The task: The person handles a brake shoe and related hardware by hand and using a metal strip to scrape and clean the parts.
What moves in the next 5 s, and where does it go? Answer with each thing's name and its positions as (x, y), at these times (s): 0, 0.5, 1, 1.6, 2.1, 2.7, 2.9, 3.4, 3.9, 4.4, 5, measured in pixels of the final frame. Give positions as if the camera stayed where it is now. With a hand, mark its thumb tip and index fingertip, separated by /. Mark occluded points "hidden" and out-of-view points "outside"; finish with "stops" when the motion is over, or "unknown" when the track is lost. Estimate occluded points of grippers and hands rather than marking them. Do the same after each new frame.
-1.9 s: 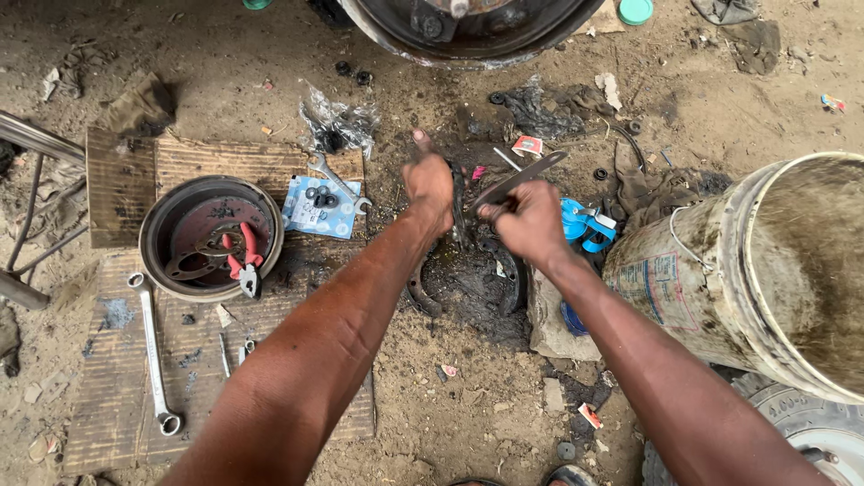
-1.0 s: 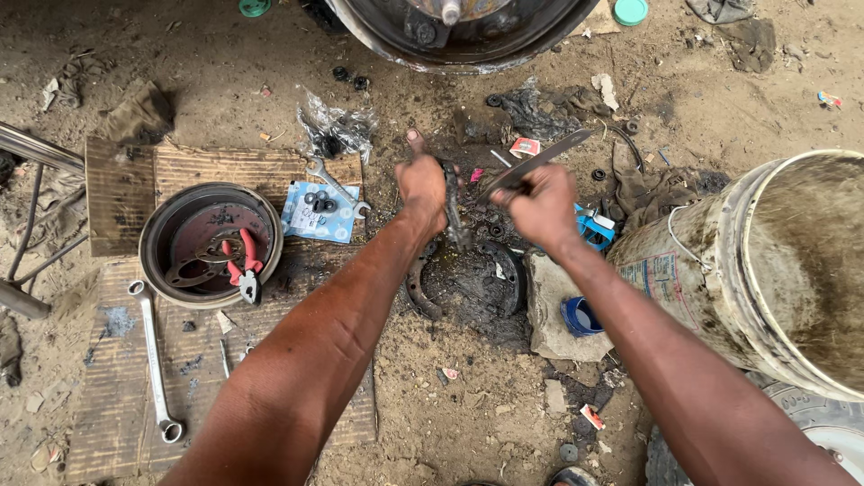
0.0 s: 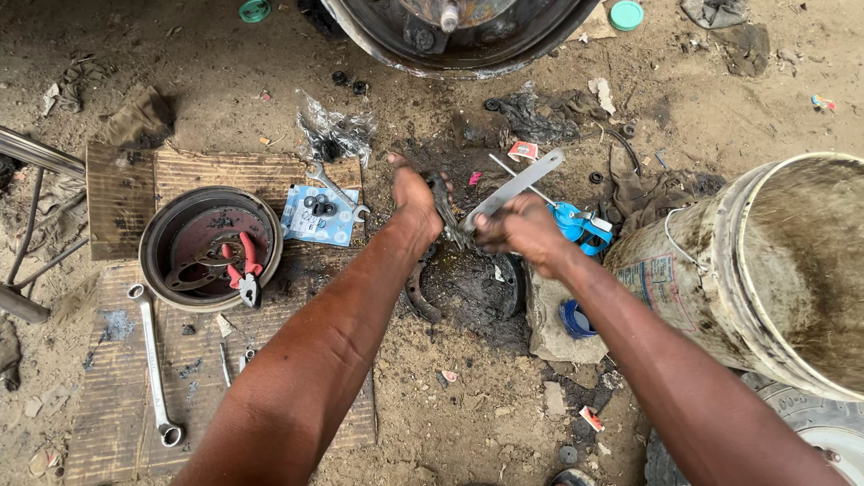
greasy curved brake shoe: (443, 205) (457, 217) (459, 214) (461, 207) (456, 204) (460, 217) (460, 222) (462, 227) (458, 230) (459, 233) (457, 242)
flat metal strip (saw blade): (514, 188) (510, 205) (509, 183) (504, 179) (493, 181) (504, 168) (496, 171) (500, 164) (484, 171) (490, 172) (490, 191)
left hand: (398, 161)/(429, 161) (439, 167)/(487, 203) (445, 191)/(466, 192) (449, 187)/(472, 182) (436, 185)/(452, 177) (442, 186)/(469, 190) (444, 188)/(470, 192) (453, 195)/(478, 200) (447, 195)/(468, 199) (449, 195)/(469, 204) (451, 206)/(469, 211)
right hand: (482, 222)/(477, 219) (474, 218)/(472, 220) (476, 221)/(475, 221) (471, 222)/(468, 216) (470, 224)/(462, 209) (465, 218)/(461, 208) (463, 218)/(459, 210) (471, 217)/(465, 208) (475, 224)/(467, 212) (473, 225)/(469, 218) (468, 228)/(464, 218)

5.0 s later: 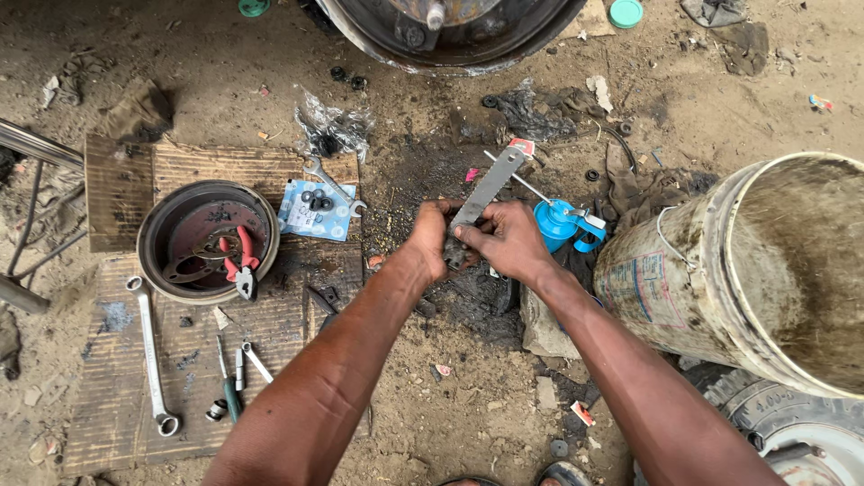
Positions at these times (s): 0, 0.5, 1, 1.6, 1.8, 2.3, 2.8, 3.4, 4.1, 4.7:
flat metal strip (saw blade): (487, 189) (494, 193) (501, 178) (494, 199) (493, 200) (487, 197) (480, 204) (494, 193) (487, 200) (508, 193)
left hand: (449, 205)/(468, 209) (458, 203)/(474, 211) (452, 206)/(468, 215) (455, 206)/(467, 216) (448, 208)/(465, 213) (442, 200)/(455, 197) (432, 185)/(443, 185) (422, 177)/(425, 180) (405, 174)/(419, 187) (438, 180)/(457, 205)
right hand: (466, 226)/(462, 216) (465, 225)/(464, 216) (470, 218)/(468, 208) (477, 224)/(470, 217) (479, 225)/(472, 219) (484, 235)/(479, 227) (467, 240)/(463, 232) (461, 243)/(455, 234) (457, 242)/(454, 231) (483, 221)/(480, 214)

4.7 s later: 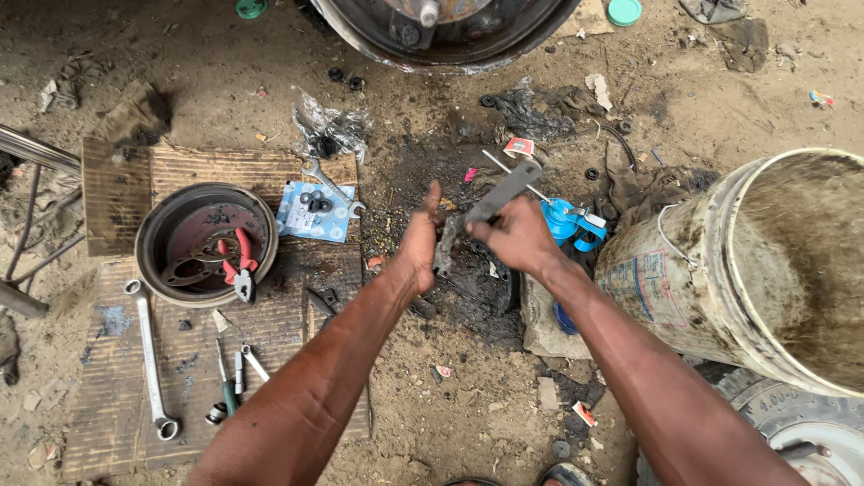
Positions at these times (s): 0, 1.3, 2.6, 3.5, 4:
flat metal strip (saw blade): (502, 193) (523, 193) (526, 196) (547, 191) (500, 248)
left hand: (432, 180)/(451, 206) (435, 186)/(441, 197) (436, 183)/(457, 196) (461, 204)/(466, 207) (457, 218)/(471, 229)
right hand: (478, 222)/(474, 214) (473, 216)/(473, 212) (472, 209)/(469, 210) (496, 208)/(496, 211) (492, 232)/(480, 219)

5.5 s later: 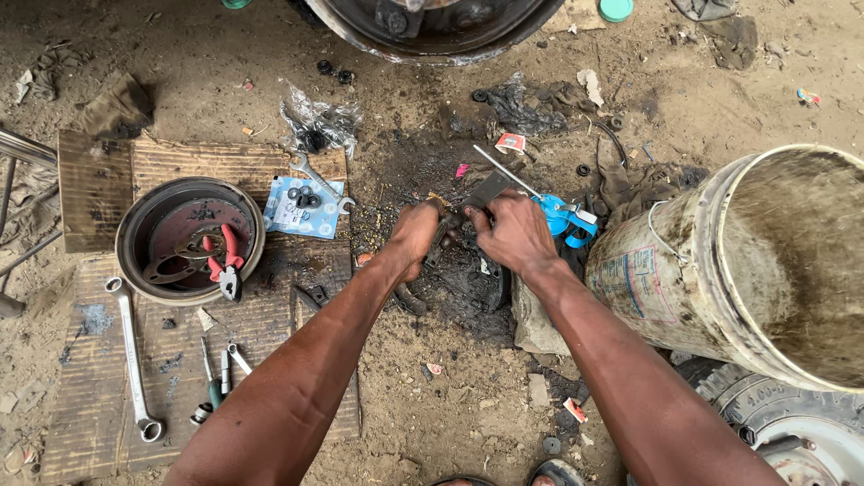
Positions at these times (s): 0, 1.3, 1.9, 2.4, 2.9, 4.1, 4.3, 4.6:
flat metal strip (saw blade): (490, 189) (508, 187) (525, 177) (512, 176) (518, 182) (507, 170) (515, 170) (521, 173)
left hand: (436, 216)/(447, 229) (445, 216)/(445, 233) (446, 208)/(449, 220) (447, 211)/(451, 227) (428, 212)/(448, 213) (448, 217)/(464, 214) (454, 212)/(467, 213) (454, 213)/(468, 219)
right hand: (480, 215)/(484, 219) (485, 214)/(484, 214) (491, 208)/(489, 211) (486, 209)/(486, 209) (482, 213)/(483, 216) (476, 202)/(472, 203) stops

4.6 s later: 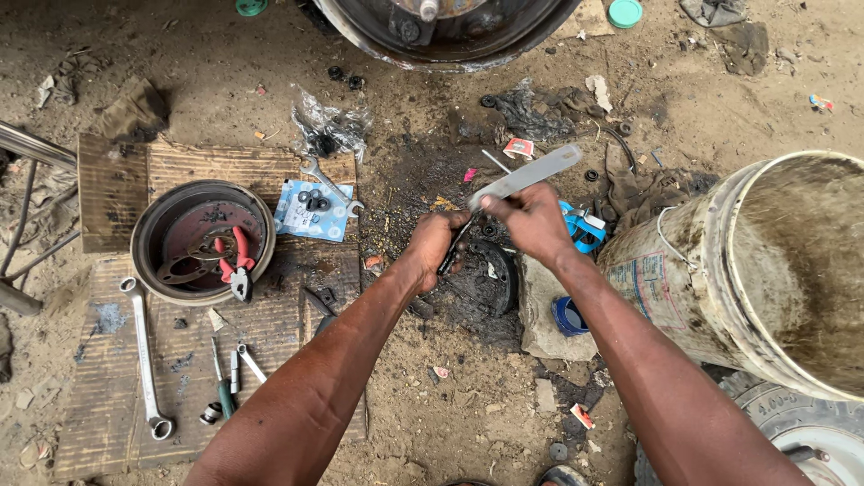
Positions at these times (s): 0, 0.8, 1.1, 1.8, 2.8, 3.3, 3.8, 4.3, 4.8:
greasy curved brake shoe: (456, 240) (453, 238) (455, 238) (453, 225) (449, 239) (453, 236) (454, 224) (446, 214) (446, 213)
flat metal strip (saw blade): (527, 175) (533, 176) (531, 176) (535, 178) (492, 186) (490, 190) (492, 192) (484, 202) (481, 204)
left hand: (459, 215)/(473, 221) (457, 217)/(474, 224) (454, 217)/(476, 222) (450, 195)/(472, 212) (451, 212)/(475, 215) (449, 201)/(474, 196) (457, 184)/(477, 193) (440, 184)/(456, 185) (439, 185)/(455, 185)
right hand: (485, 202)/(484, 202) (487, 206)/(484, 203) (484, 212)/(477, 204) (493, 205)/(491, 205) (466, 231)/(463, 229) (462, 235)/(453, 228) (465, 238)/(460, 233) (462, 243)/(455, 234) (461, 245)/(455, 241)

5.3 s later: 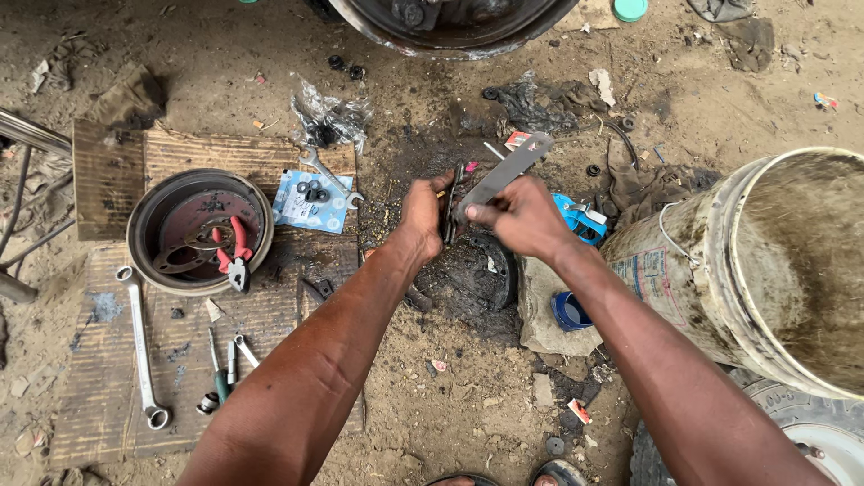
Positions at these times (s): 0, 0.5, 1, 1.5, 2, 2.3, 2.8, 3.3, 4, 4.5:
greasy curved brake shoe: (451, 205) (442, 213) (452, 224) (450, 228) (449, 222) (447, 219) (439, 206) (447, 204) (456, 214) (443, 202)
flat metal strip (saw blade): (504, 175) (494, 190) (517, 186) (490, 215) (504, 189) (501, 181) (524, 170) (511, 185) (517, 178) (518, 170)
left hand: (439, 183)/(456, 182) (432, 181)/(453, 183) (435, 208)/(443, 203) (430, 213)/(441, 212) (424, 207)/(434, 206) (419, 199)/(428, 199) (417, 190)/(399, 202) (419, 175)/(433, 176) (433, 175)/(438, 183) (392, 168)/(417, 169)
right hand: (464, 228)/(455, 221) (470, 232)/(463, 227) (482, 205)/(478, 199) (472, 234)/(466, 228) (475, 225)/(476, 221) (473, 218)/(474, 215) (483, 212)/(481, 207) (471, 225)/(473, 231) (480, 221)/(477, 229) (485, 215)/(483, 208)

